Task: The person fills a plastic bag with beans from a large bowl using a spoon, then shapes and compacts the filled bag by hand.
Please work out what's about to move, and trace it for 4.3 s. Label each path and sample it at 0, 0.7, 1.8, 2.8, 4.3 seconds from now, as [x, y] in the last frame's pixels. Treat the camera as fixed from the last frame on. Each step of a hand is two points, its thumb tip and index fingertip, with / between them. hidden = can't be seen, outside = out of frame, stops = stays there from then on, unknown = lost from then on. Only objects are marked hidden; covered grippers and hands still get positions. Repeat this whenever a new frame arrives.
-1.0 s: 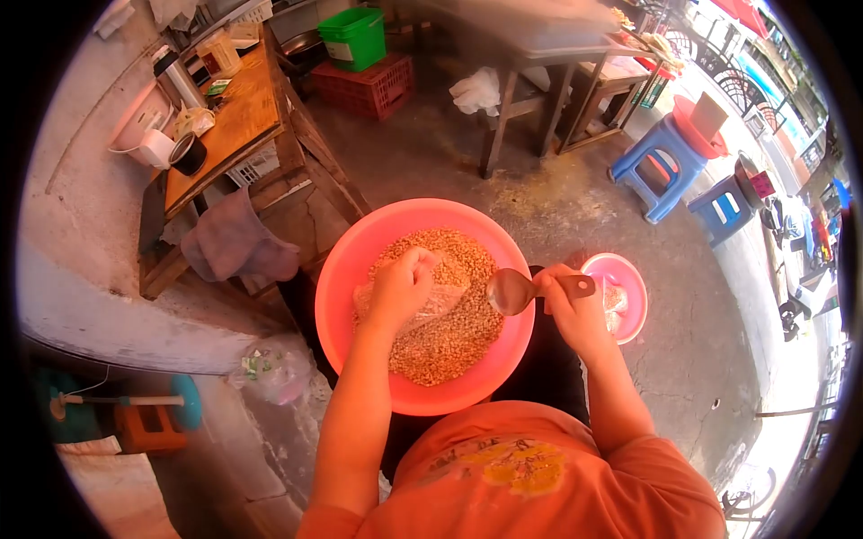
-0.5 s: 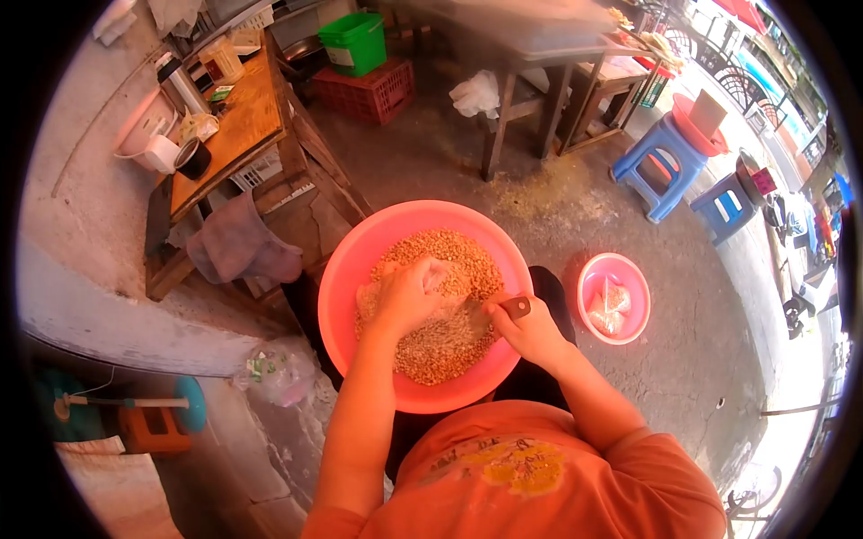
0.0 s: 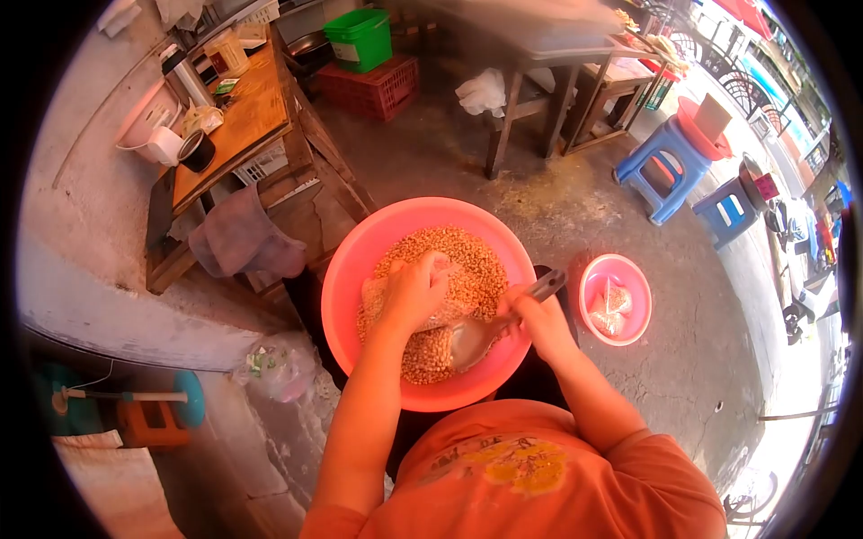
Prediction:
metal scoop spoon: [494, 327] [457, 295] [498, 310] [462, 337] [482, 290]
left hand: [441, 278]/[444, 264] [422, 264]/[424, 253] [426, 267]/[423, 259] [412, 259]/[415, 248] [438, 277]/[434, 252]
right hand: [512, 295]/[502, 314] [472, 316]/[466, 308] [519, 284]/[503, 300] [462, 337]/[457, 342] [490, 310]/[491, 308]

